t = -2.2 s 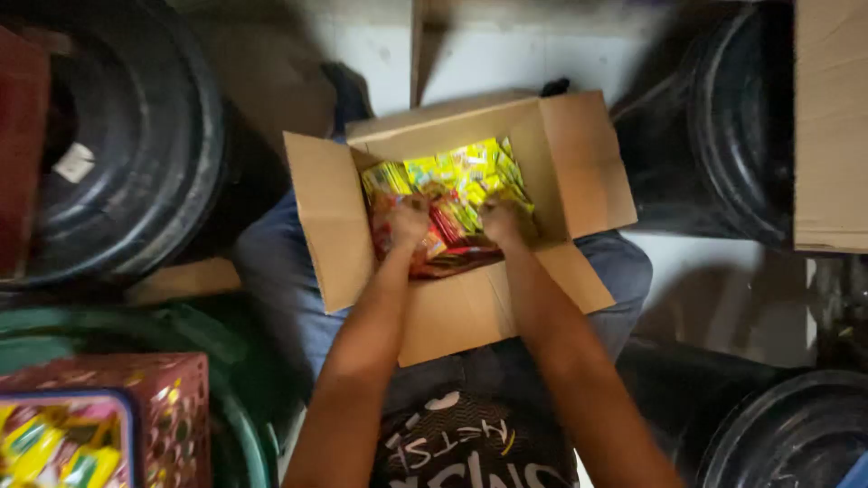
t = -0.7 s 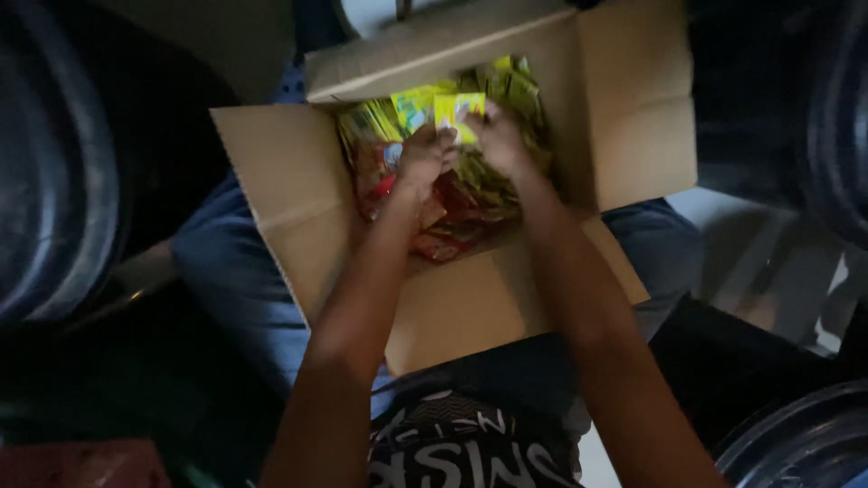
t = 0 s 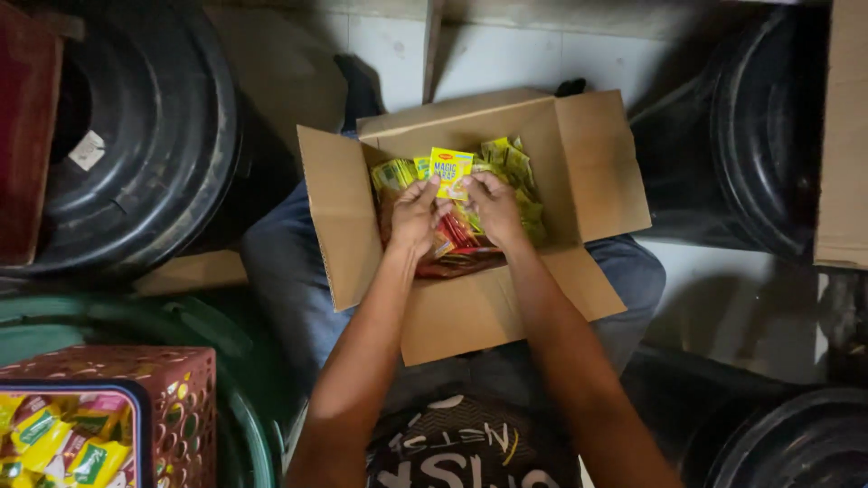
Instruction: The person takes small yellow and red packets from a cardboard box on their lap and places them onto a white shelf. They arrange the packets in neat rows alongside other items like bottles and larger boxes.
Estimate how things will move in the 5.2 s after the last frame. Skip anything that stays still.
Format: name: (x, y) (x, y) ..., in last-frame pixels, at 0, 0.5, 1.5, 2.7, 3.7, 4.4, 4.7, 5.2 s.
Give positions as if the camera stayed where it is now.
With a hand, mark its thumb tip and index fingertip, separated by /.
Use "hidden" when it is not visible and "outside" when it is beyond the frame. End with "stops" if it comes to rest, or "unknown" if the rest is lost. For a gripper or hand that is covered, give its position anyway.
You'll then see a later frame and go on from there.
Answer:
yellow Magic Sarap sachet: (450, 174) (446, 174) outside outside outside stops
left hand: (434, 178)/(440, 185) (429, 185)/(430, 194) outside outside (455, 232)/(449, 231) (438, 193)/(427, 200) (459, 150)/(455, 129) (459, 158)/(454, 150)
right hand: (464, 179)/(460, 182) (468, 193)/(465, 182) outside outside (453, 235)/(451, 235) (485, 189)/(486, 190) (477, 165)/(474, 159) (483, 159)/(489, 150)

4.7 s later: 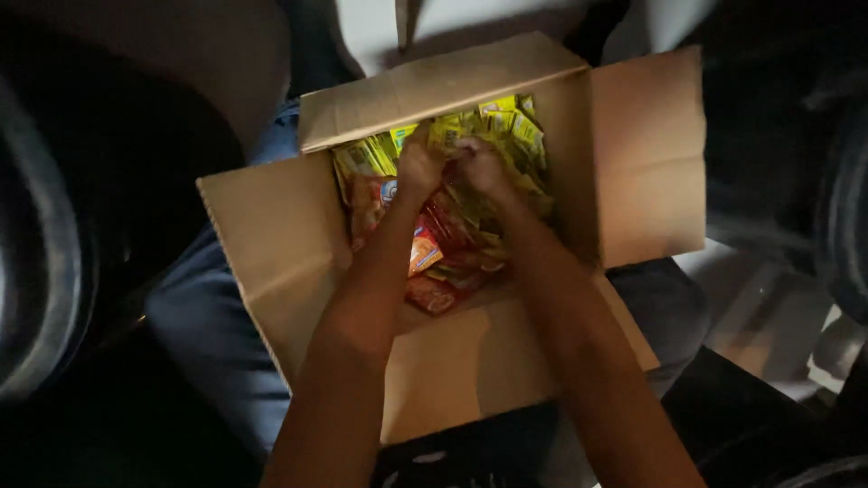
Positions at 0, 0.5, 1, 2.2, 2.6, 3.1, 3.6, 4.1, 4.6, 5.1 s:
yellow Magic Sarap sachet: (445, 136) (442, 143) (438, 156) outside outside outside outside outside stops
left hand: (438, 143)/(432, 116) (438, 149)/(431, 138) (445, 165)/(443, 167) outside outside outside outside (428, 211)/(427, 191) (429, 223)/(424, 222) (431, 145)/(432, 136)
right hand: (459, 152)/(456, 144) (467, 149)/(473, 137) (456, 131)/(453, 139) outside outside outside outside (425, 213)/(423, 202) (429, 238)/(423, 232) (467, 167)/(465, 153)

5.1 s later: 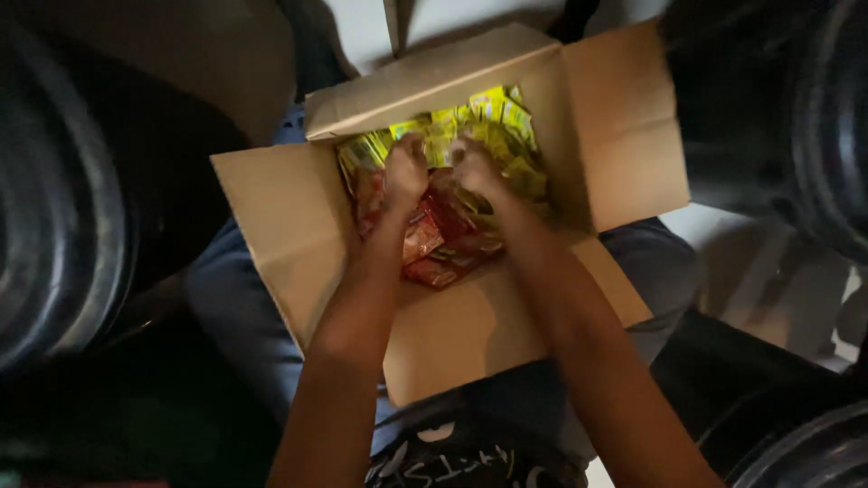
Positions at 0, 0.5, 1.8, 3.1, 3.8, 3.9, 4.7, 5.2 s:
yellow Magic Sarap sachet: hidden hidden (350, 146) outside outside outside hidden hidden
left hand: (421, 143)/(421, 135) (420, 147)/(426, 140) (334, 152)/(337, 140) outside outside outside outside (391, 207)/(385, 198)
right hand: (457, 163)/(455, 150) (427, 150)/(435, 119) (380, 164)/(380, 154) outside outside outside (423, 176)/(421, 177) (410, 211)/(415, 211)

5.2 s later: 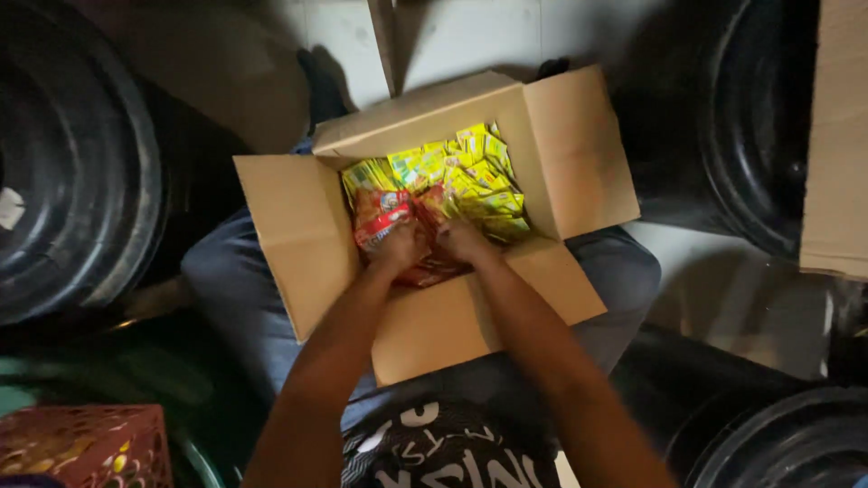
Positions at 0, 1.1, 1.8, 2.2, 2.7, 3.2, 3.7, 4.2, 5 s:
yellow Magic Sarap sachet: hidden hidden (467, 185) (459, 184) (459, 141) outside outside outside outside
left hand: (423, 237)/(418, 229) (471, 187)/(467, 172) (464, 186)/(464, 193) (445, 175)/(454, 191) (452, 160)/(450, 157) outside outside outside (449, 198)/(443, 189)
right hand: (438, 242)/(441, 242) (504, 191)/(498, 190) (472, 175)/(472, 179) (464, 172)/(461, 179) (481, 149)/(480, 144) outside outside outside (463, 213)/(462, 217)

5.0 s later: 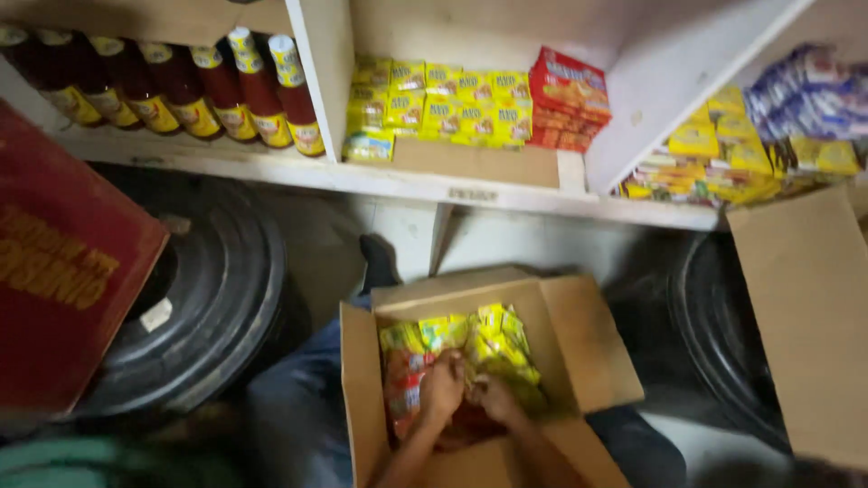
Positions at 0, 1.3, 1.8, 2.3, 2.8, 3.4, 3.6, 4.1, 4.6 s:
yellow Magic Sarap sachet: hidden hidden (484, 349) (454, 339) (450, 291) (450, 152) (450, 102) (442, 84) (446, 80)
left hand: (462, 362)/(456, 354) (490, 353)/(489, 345) (480, 358)/(480, 358) (447, 338)/(447, 345) (441, 315)/(435, 292) (442, 169)/(436, 145) (437, 124)/(442, 102) (415, 87)/(416, 84) (414, 98)/(416, 93)
right hand: (473, 375)/(472, 378) (515, 356)/(504, 351) (493, 334)/(489, 345) (471, 323)/(470, 322) (467, 305)/(463, 298) (459, 169)/(464, 146) (459, 126)/(465, 105) (451, 96)/(458, 86) (446, 94)/(450, 81)

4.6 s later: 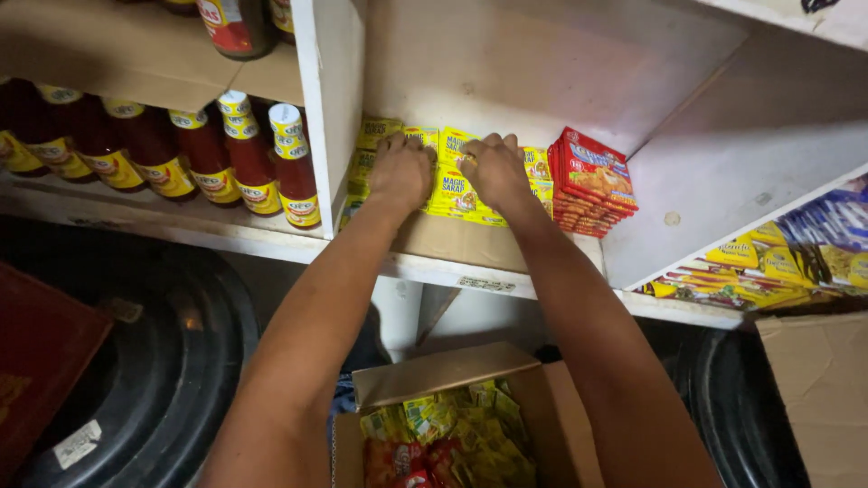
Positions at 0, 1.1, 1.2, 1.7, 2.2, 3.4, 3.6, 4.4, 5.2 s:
yellow Magic Sarap sachet: hidden hidden hidden hidden hidden (453, 431) (449, 434) (490, 356) (504, 149)
left hand: (424, 165)/(426, 158) (469, 442)/(462, 428) outside/(446, 475) outside (443, 441)/(433, 442) (454, 425)/(452, 415) (446, 434)/(443, 444) (471, 384)/(463, 352) (482, 173)/(489, 158)
right hand: (460, 165)/(465, 151) (455, 476)/(454, 475) (452, 473)/(450, 471) (439, 479)/(438, 487) (464, 459)/(462, 453) (465, 407)/(464, 413) (465, 409)/(461, 418) (500, 384)/(501, 362) (512, 181)/(515, 162)

